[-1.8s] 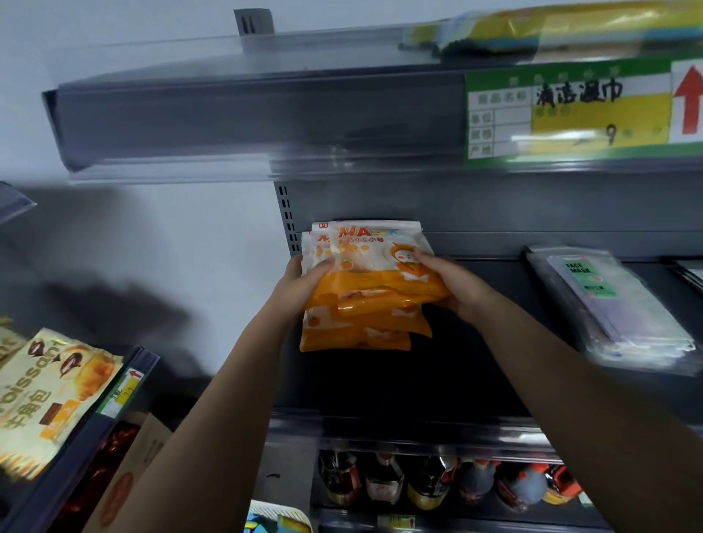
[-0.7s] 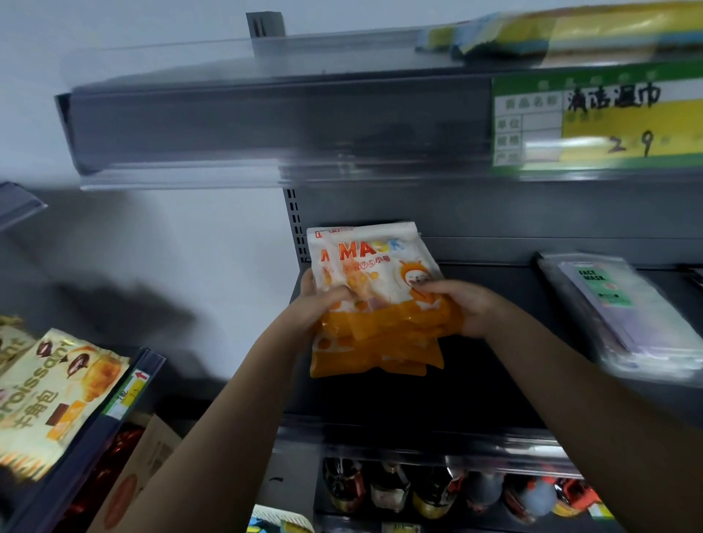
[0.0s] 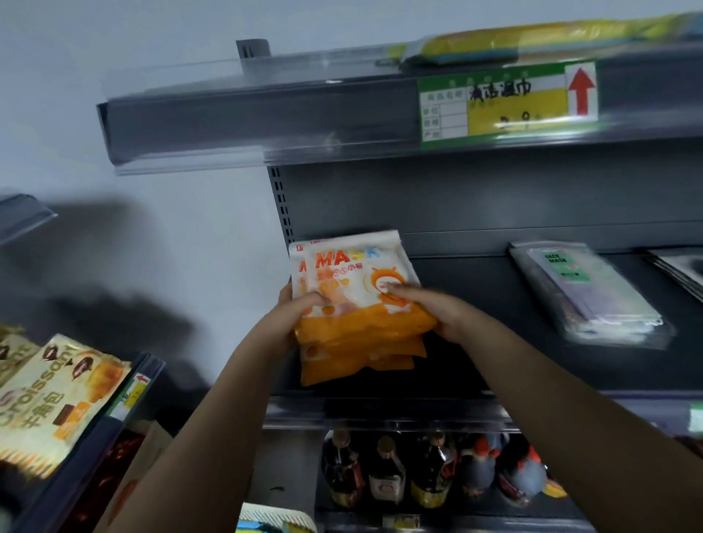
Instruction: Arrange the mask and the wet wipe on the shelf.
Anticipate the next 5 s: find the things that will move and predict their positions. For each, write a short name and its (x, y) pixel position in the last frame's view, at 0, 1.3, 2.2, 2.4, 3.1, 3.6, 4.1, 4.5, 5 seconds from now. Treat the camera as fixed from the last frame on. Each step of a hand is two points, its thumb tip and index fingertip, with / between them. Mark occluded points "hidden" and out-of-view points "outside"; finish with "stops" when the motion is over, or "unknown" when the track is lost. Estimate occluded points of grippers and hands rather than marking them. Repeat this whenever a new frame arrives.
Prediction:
stack of orange and white mask packets: (359, 306) (371, 250) (396, 289) (393, 294) (402, 300) (418, 290) (418, 301) (429, 280) (421, 287)
left hand: (334, 302)/(314, 281) (350, 284)/(318, 227) (374, 310)/(345, 245) (372, 315)/(345, 258) (377, 332)/(370, 269) (399, 322)/(359, 255) (401, 355)/(397, 296) (417, 293)/(394, 249) (413, 275)/(392, 255)
right hand: (381, 290)/(381, 292) (398, 282)/(417, 212) (414, 319)/(463, 210) (415, 329)/(456, 229) (424, 337)/(426, 267) (436, 335)/(454, 267) (438, 357)/(446, 275) (441, 292)/(444, 251) (426, 339)/(430, 250)

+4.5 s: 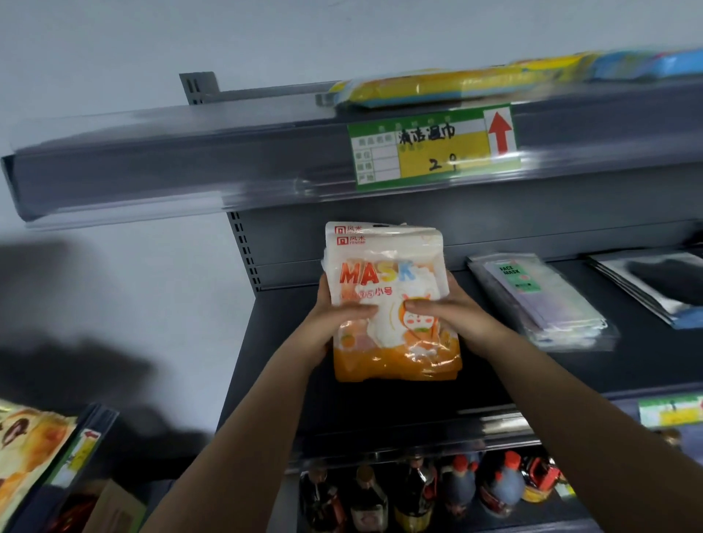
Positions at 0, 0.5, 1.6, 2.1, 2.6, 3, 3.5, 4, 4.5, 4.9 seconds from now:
left hand: (380, 317)/(355, 273) (377, 297)/(355, 278) (341, 284)/(344, 285) (363, 300)/(356, 292) (370, 283)/(353, 267) (372, 281)/(342, 270) (365, 280)/(338, 279) (362, 257)/(353, 272) (331, 258)/(317, 272) (346, 268)/(339, 275)
right hand: (402, 315)/(404, 271) (390, 364)/(389, 273) (410, 317)/(384, 253) (414, 309)/(393, 256) (398, 326)/(381, 250) (443, 268)/(438, 276) (443, 254)/(418, 276) (412, 244)/(402, 261) (433, 232)/(424, 252) (422, 251)/(412, 263)

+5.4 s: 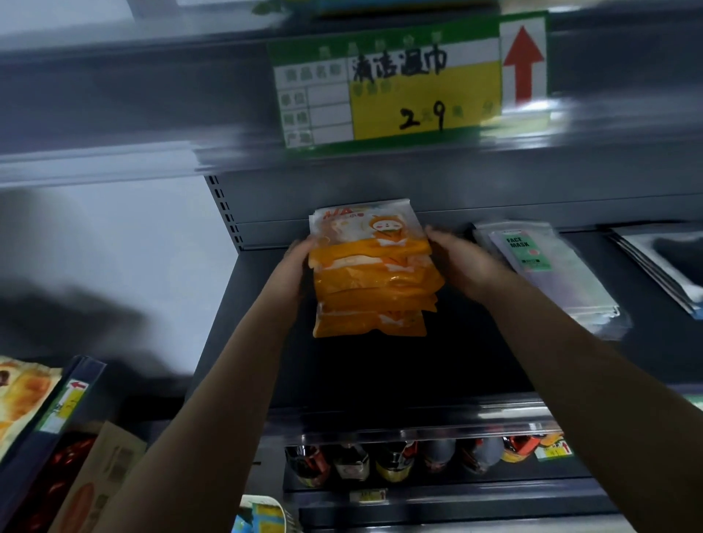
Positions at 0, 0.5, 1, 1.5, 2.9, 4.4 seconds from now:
left hand: (323, 230)/(324, 242) (332, 250)/(349, 256) (326, 245)/(314, 244) (338, 232)/(331, 228) (332, 244)/(327, 238) (373, 292)/(366, 244)
right hand: (411, 222)/(408, 236) (438, 234)/(404, 250) (397, 330)/(365, 326) (422, 321)/(378, 308) (382, 307)/(370, 245) (395, 289)/(404, 244)

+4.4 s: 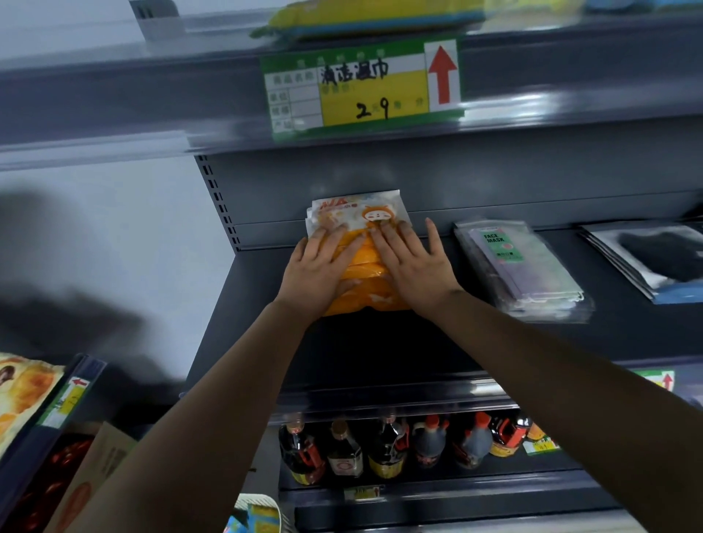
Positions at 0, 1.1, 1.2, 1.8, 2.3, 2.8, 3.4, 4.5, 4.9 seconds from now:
stack of orange and white mask packets: (360, 253) (366, 253) (367, 253) (364, 253) (362, 250) (362, 249) (362, 265) (364, 276) (366, 284)
left hand: (360, 282)/(354, 238) (369, 308)/(380, 239) (370, 309)/(381, 239) (364, 290)/(385, 232) (367, 270)/(383, 217) (375, 293)/(385, 223) (353, 256)/(330, 237) (360, 303)/(326, 260) (357, 329)/(314, 273)
right hand: (380, 279)/(388, 240) (404, 303)/(420, 287) (406, 300)/(422, 292) (405, 312)/(396, 301) (390, 301)/(367, 271) (415, 285)/(410, 280) (386, 244)/(399, 226) (387, 316)/(410, 246) (382, 334)/(403, 264)

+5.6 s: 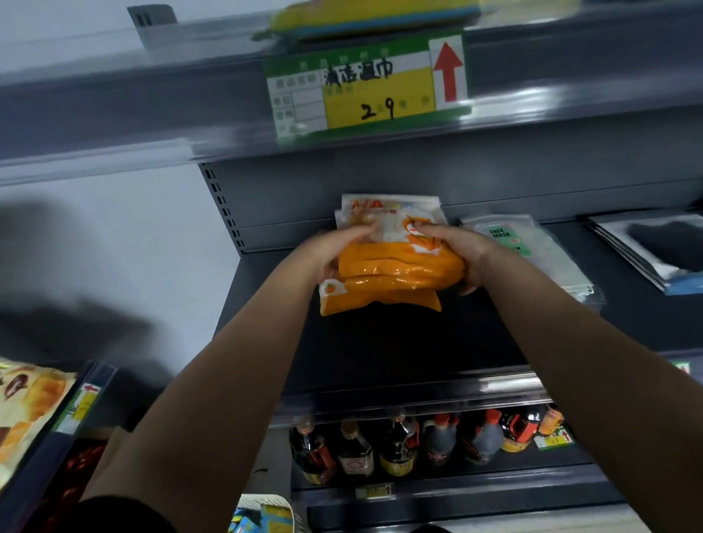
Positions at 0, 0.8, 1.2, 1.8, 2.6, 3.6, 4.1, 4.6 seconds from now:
stack of orange and white mask packets: (388, 255) (357, 248) (361, 250) (360, 258) (362, 262) (364, 256) (363, 247) (365, 250)
left hand: (382, 225)/(373, 238) (342, 235)/(336, 236) (355, 245)/(333, 243) (308, 224)/(333, 251) (313, 234)/(300, 226) (371, 292)/(352, 243) (360, 321)/(351, 249) (370, 313)/(351, 240)
right hand: (408, 228)/(415, 245) (360, 230)/(365, 234) (350, 324)/(353, 237) (349, 271)/(347, 210) (367, 325)/(341, 280) (386, 317)/(378, 239) (385, 314)/(379, 240) (386, 316)/(384, 237)

